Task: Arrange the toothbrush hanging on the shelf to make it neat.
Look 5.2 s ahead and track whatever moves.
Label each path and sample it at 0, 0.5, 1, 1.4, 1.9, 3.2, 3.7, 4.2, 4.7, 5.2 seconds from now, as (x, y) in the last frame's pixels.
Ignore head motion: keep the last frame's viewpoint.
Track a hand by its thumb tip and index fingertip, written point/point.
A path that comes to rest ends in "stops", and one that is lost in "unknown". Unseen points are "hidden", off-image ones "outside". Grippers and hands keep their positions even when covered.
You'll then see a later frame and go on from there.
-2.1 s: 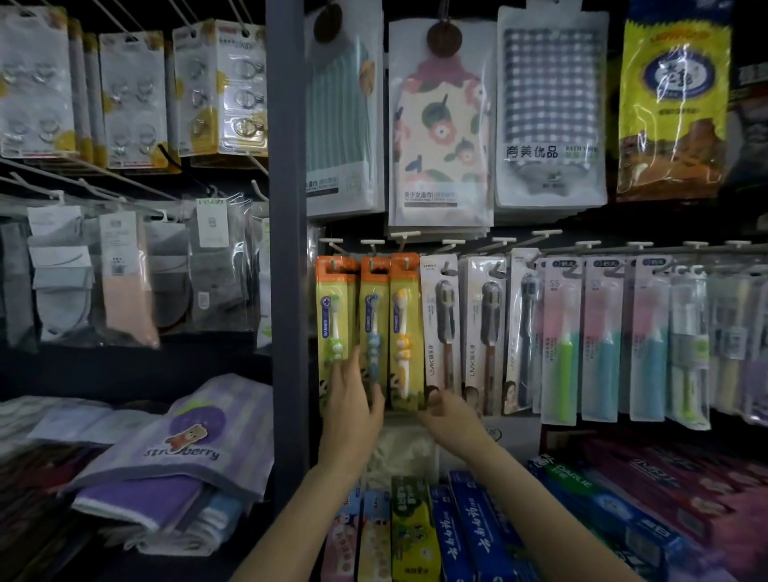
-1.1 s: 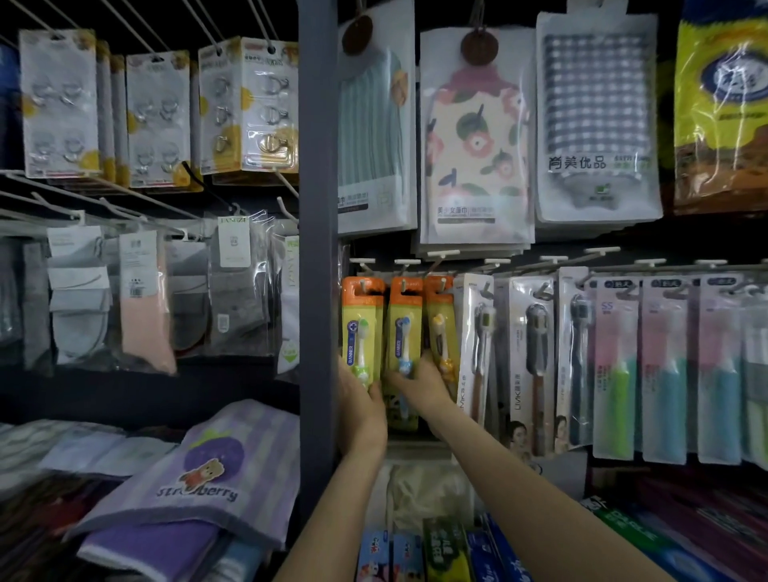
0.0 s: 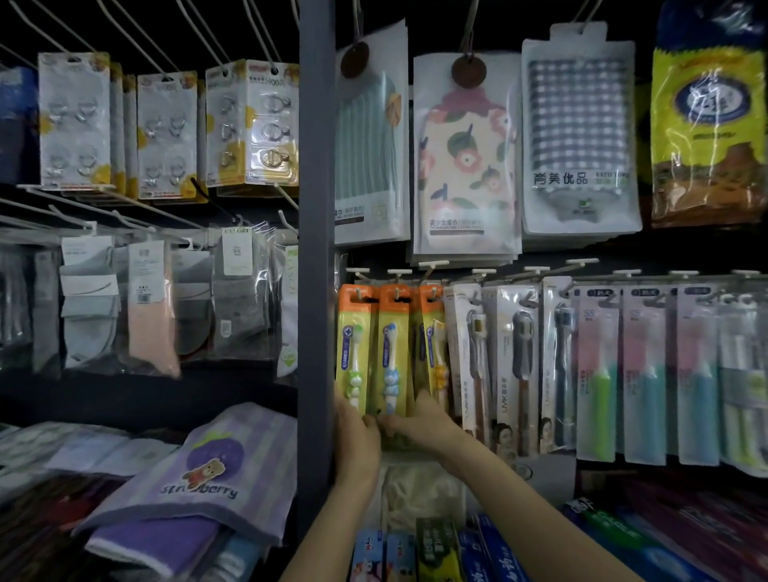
left hand: (369, 417)/(334, 369) (385, 347)/(337, 302) (374, 346)/(337, 305) (370, 359)/(330, 317) (370, 394)/(333, 355) (375, 406)/(338, 363) (382, 409)/(340, 359) (389, 408)/(341, 360) (391, 339)/(329, 308) (373, 319)/(341, 274)
right hand: (372, 421)/(389, 397) (406, 345)/(428, 308) (396, 348)/(442, 308) (409, 359)/(437, 319) (398, 381)/(422, 343) (391, 391)/(405, 362) (409, 386)/(419, 348) (401, 389)/(414, 352) (405, 342)/(417, 317) (396, 318)/(412, 289)

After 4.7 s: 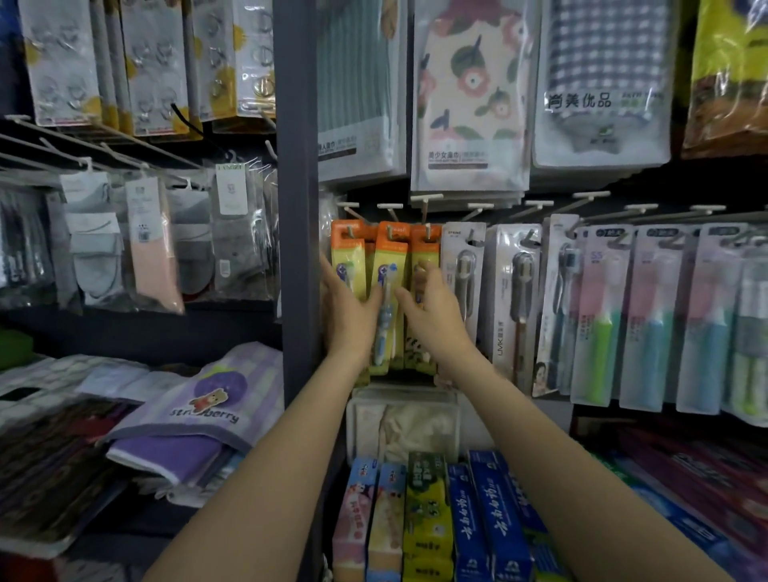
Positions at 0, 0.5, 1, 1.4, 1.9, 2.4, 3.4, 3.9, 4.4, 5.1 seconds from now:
brown toothbrush in white pack: (461, 298) (461, 298) (461, 298) (461, 298) (461, 298) (461, 298) (461, 298) (467, 299) (468, 294) (476, 300)
left hand: (382, 279)/(319, 247) (366, 259)/(334, 213) (372, 271)/(334, 222) (371, 272)/(346, 230) (365, 350)/(338, 311) (357, 362)/(339, 321) (362, 339)/(350, 310) (405, 325)/(403, 298) (401, 323)/(377, 269) (390, 333)/(375, 280)
right hand: (396, 283)/(411, 259) (389, 259)/(407, 230) (389, 265)/(403, 232) (390, 264)/(405, 229) (390, 329)/(413, 292) (394, 344)/(399, 308) (423, 321)/(434, 301) (415, 335)/(435, 305) (417, 311)/(431, 281) (418, 314)/(428, 279)

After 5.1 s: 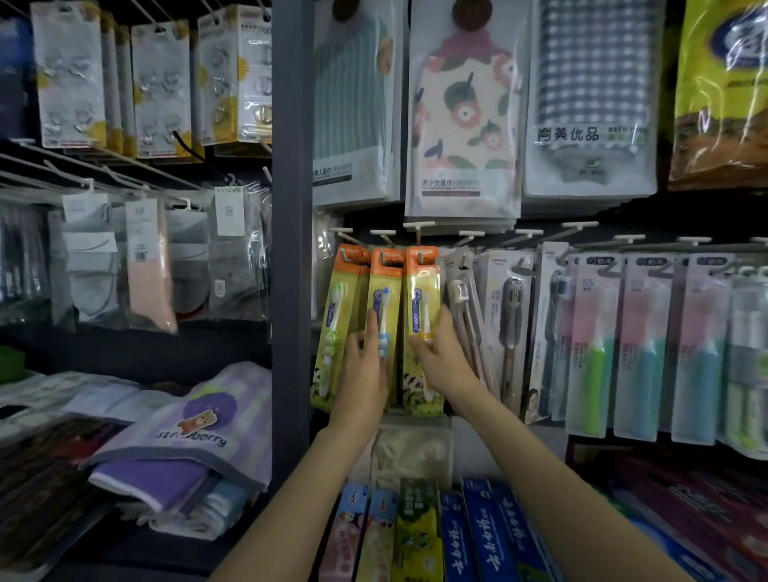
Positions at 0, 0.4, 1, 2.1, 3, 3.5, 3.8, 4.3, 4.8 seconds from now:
green children's toothbrush in yellow pack: (338, 328) (338, 326) (341, 325) (344, 325) (356, 319) (349, 320) stops
orange children's toothbrush in yellow pack: (422, 330) (420, 327) (424, 325) (419, 328) (420, 323) (416, 319) (422, 316) (425, 319) (440, 320)
left hand: (382, 356)/(367, 303) (375, 382)/(367, 323) (374, 391)/(367, 326) (360, 374)/(362, 328) (365, 300)/(330, 256) (371, 323)/(325, 277) (372, 327)/(320, 302) (360, 353)/(323, 311) (351, 357)/(320, 319)
right hand: (410, 337)/(422, 302) (409, 361)/(429, 325) (415, 372)/(430, 329) (446, 369)/(444, 338) (422, 295)/(436, 267) (394, 322)/(398, 297) (382, 341)/(411, 322) (369, 338)/(402, 302) (380, 318)/(406, 273)

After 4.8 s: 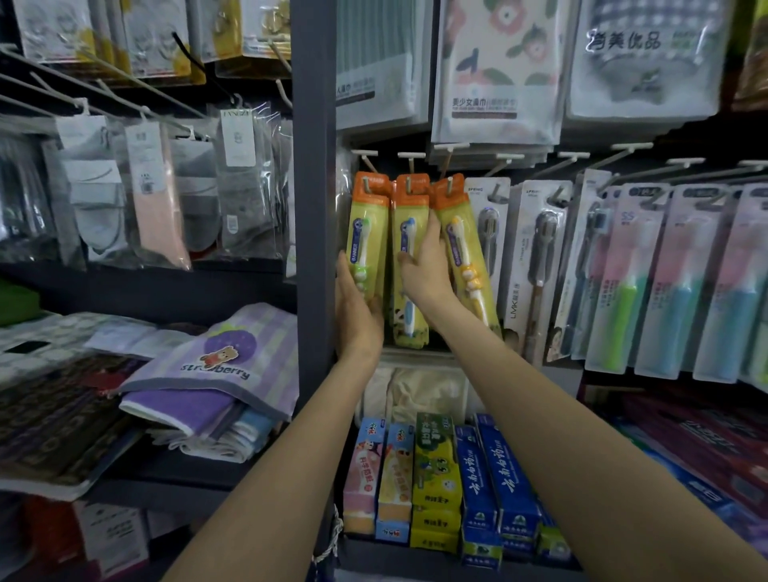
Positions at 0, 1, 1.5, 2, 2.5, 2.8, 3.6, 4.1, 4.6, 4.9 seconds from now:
blue children's toothbrush in yellow pack: (410, 260) (405, 264) (407, 265) (405, 259) (405, 259) (406, 259) (406, 259) (406, 255) (399, 250) (389, 241)
orange children's toothbrush in yellow pack: (466, 257) (442, 257) (441, 257) (444, 259) (445, 260) (439, 258) (443, 261) (439, 254) (430, 251) (417, 244)
left hand: (373, 295)/(339, 256) (385, 314)/(346, 258) (379, 314)/(346, 262) (379, 319)/(349, 266) (412, 302)/(393, 259) (408, 295)/(387, 257) (399, 311)/(388, 269) (453, 281)/(437, 293) (432, 281)/(417, 283) (411, 284)/(390, 272)
right hand: (403, 254)/(430, 207) (387, 275)/(408, 259) (384, 279)/(413, 260) (419, 308)/(437, 279) (440, 292)/(459, 269) (426, 279)/(447, 257) (431, 303)/(451, 269) (418, 344)/(439, 281) (451, 318)/(447, 277) (437, 285)/(457, 268)

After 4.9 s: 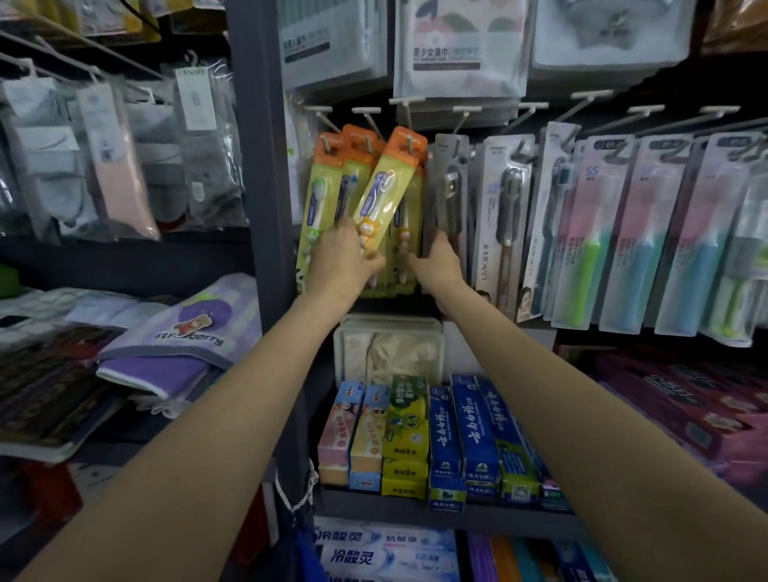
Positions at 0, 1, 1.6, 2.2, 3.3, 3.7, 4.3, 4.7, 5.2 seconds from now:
green children's toothbrush in yellow pack: (318, 214) (323, 213) (332, 221) (332, 221) (334, 219) (326, 219) (333, 220) stops
blue children's toothbrush in yellow pack: (352, 202) (354, 202) (358, 375) (357, 462) (391, 256) (392, 230) (368, 221) stops
orange children's toothbrush in yellow pack: (380, 204) (384, 205) (391, 212) (409, 211) (409, 211) (409, 211) (406, 222) (407, 216) (414, 212)
left hand: (376, 246)/(356, 234) (382, 247)/(364, 240) (395, 255)/(373, 242) (381, 384)/(365, 370) (360, 242)/(325, 191) (341, 228)/(341, 184) (351, 238)/(313, 175) (345, 236)/(304, 173) (340, 252)/(308, 217)
right hand: (405, 247)/(428, 230) (396, 247)/(403, 225) (398, 259)/(407, 243) (407, 369)/(404, 350) (395, 272)/(401, 228) (393, 233)/(400, 194) (403, 243)/(416, 215) (377, 216)/(384, 200) (364, 238)/(396, 216)

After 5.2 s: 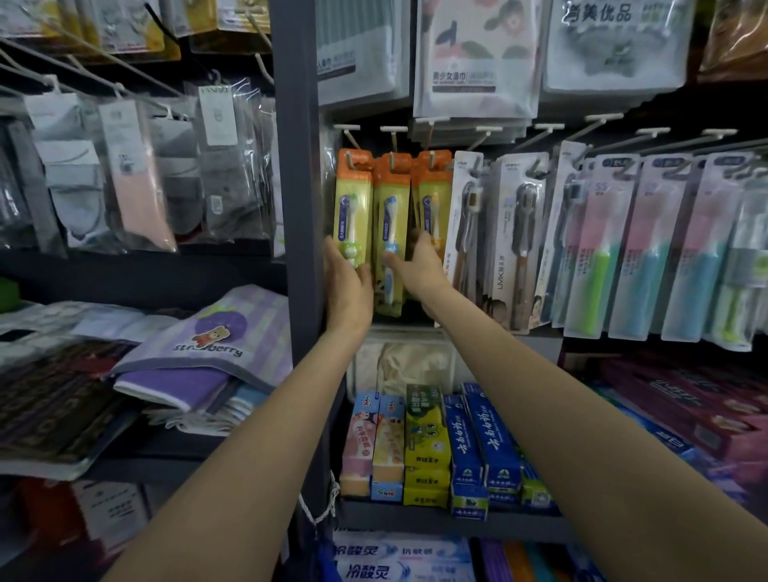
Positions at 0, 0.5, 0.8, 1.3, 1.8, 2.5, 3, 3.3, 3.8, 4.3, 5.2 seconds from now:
left hand: (362, 264)/(330, 230) (359, 273)/(344, 242) (363, 271)/(352, 244) (362, 268)/(339, 239) (365, 274)/(357, 236) (388, 271)/(371, 270) (376, 272)/(356, 263) (376, 273)/(358, 257) (383, 272)/(357, 272) (380, 285)/(355, 246) (361, 283)/(354, 226)
right hand: (385, 250)/(413, 229) (403, 252)/(418, 220) (393, 253)/(411, 222) (391, 252)/(413, 220) (387, 275)/(408, 235) (411, 288)/(396, 262) (386, 268)/(406, 241) (394, 272)/(396, 256) (389, 271)/(393, 251) (415, 282)/(429, 240) (434, 271)/(438, 249)

